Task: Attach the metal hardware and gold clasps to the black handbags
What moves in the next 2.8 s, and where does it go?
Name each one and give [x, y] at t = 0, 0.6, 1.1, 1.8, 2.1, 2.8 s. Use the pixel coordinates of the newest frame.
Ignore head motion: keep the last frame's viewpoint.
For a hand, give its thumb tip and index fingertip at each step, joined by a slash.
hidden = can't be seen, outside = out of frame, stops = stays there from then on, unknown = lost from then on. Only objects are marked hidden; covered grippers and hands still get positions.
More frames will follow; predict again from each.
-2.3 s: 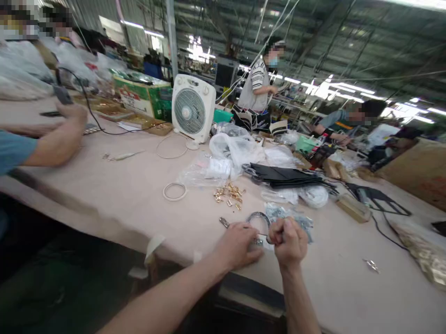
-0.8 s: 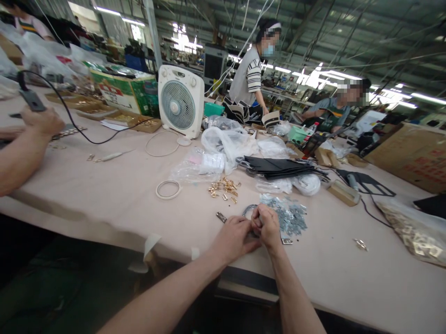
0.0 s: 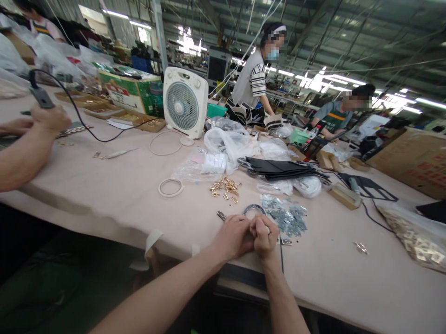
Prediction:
gray wrapped cylindrical tool: [256, 230] [253, 230] [269, 242] [263, 257] [262, 256] [249, 218]
left hand: [255, 244]/[254, 234] [256, 245]/[254, 231] [258, 246]/[256, 229] [239, 229]/[239, 217] [239, 230]/[242, 221] [236, 232]/[241, 219]
right hand: [258, 219]/[253, 233] [260, 209]/[257, 224] [280, 226]/[274, 238] [276, 243]/[269, 252] [273, 239]/[266, 246] [261, 197]/[256, 205]

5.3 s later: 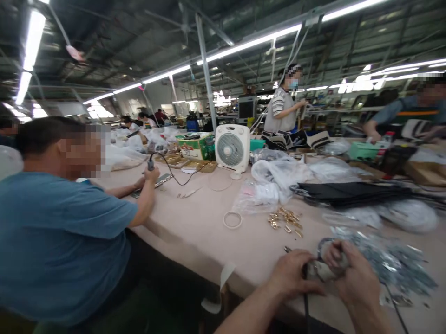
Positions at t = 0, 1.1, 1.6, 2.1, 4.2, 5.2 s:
black and beige handbag panel: [331, 311] [339, 315] [345, 313] [349, 317] [348, 310] outside
gray wrapped cylindrical tool: hidden [317, 266] [314, 264] [329, 251] outside outside
left hand: [332, 301]/[319, 259] [329, 290]/[318, 262] [326, 289]/[318, 260] [326, 289]/[317, 260] [299, 258]/[288, 244] [331, 292]/[305, 261]

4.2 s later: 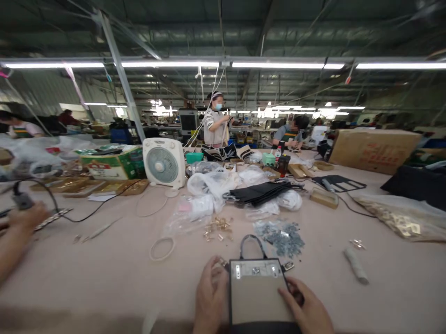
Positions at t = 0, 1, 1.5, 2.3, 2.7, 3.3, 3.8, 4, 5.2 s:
black and beige handbag panel: [259, 302] [276, 327] [270, 323] [269, 328] [270, 333] outside stops
long beige tape strip: [150, 321] [150, 321] [150, 321] [150, 321] outside [245, 314] [250, 323] [255, 322] outside
left hand: [222, 272]/[216, 259] [246, 293]/[230, 271] [244, 279]/[234, 258] [148, 306]/[147, 296] [140, 330]/outside [240, 316]/[244, 277] [253, 326]/[262, 298] [256, 326]/outside [257, 299]/[260, 308]

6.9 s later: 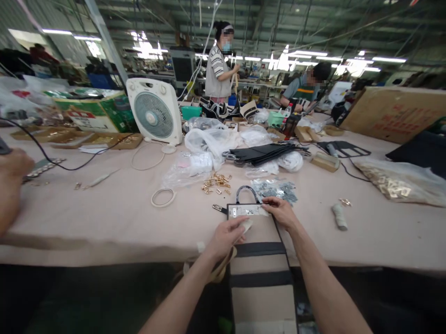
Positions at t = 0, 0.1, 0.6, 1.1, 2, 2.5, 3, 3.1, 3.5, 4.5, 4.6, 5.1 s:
long beige tape strip: [220, 271] [220, 271] [214, 274] [209, 281] [168, 286] [177, 274] [209, 286] [207, 285] [167, 305] [170, 299] [170, 300] [209, 282]
small piece of tape: hidden hidden hidden hidden hidden hidden [253, 242] [260, 219] [247, 211] stops
left hand: [248, 228]/[250, 219] [248, 229]/[249, 218] [249, 234]/[244, 211] [248, 239]/[250, 244] [244, 239]/[243, 249] [245, 240]/[244, 249] [237, 223]/[239, 231] [238, 226]/[241, 232] [241, 232]/[242, 236] [242, 231]/[244, 237] [243, 231]/[246, 236] [235, 223]/[236, 215]
right hand: [261, 204]/[262, 201] [264, 201]/[265, 199] [246, 231]/[240, 222] [250, 236]/[247, 237] [249, 241]/[247, 242] [250, 243]/[248, 244] [256, 239]/[254, 242] [259, 220]/[258, 219] [248, 208]/[249, 212] [246, 211]/[245, 198] [247, 208]/[245, 203] [252, 203]/[247, 200]

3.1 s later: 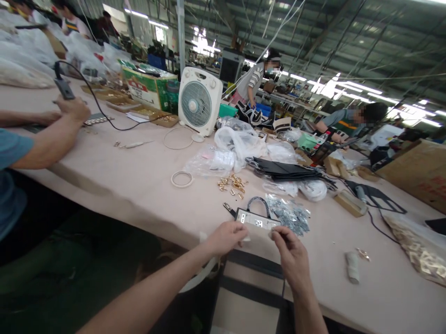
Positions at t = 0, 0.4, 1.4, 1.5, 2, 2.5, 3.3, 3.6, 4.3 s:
long beige tape strip: [202, 276] [161, 278] [167, 273] [167, 274] [206, 274] [201, 278] [155, 254] [155, 247] [163, 247]
small piece of tape: [272, 234] [258, 221] [256, 219] [256, 219] [256, 219] [257, 220] stops
left hand: [247, 232]/[247, 239] [247, 239]/[246, 243] [249, 238]/[248, 245] [250, 239]/[251, 245] [245, 228]/[246, 221] [243, 233]/[238, 210] [243, 231]/[235, 240] [241, 232]/[238, 240] [245, 234]/[247, 241]
right hand: [272, 234]/[269, 233] [261, 218]/[259, 222] [256, 220]/[259, 207] [259, 218]/[257, 212] [264, 215]/[259, 210] [258, 226]/[256, 217] [254, 236]/[260, 219] [251, 235]/[249, 220] [249, 237]/[248, 227]

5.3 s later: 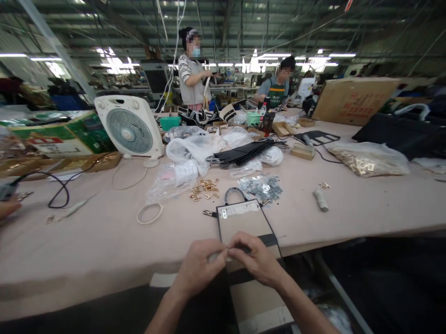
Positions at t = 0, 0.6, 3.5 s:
black and beige handbag panel: [251, 258] [251, 258] [305, 274]
long beige tape strip: [166, 280] [197, 295] hidden
left hand: [225, 252]/[227, 261] [210, 233]/[213, 245] [297, 330]/[309, 303]
right hand: [229, 251]/[230, 255] [232, 249]/[230, 253] [300, 315]/[296, 278]

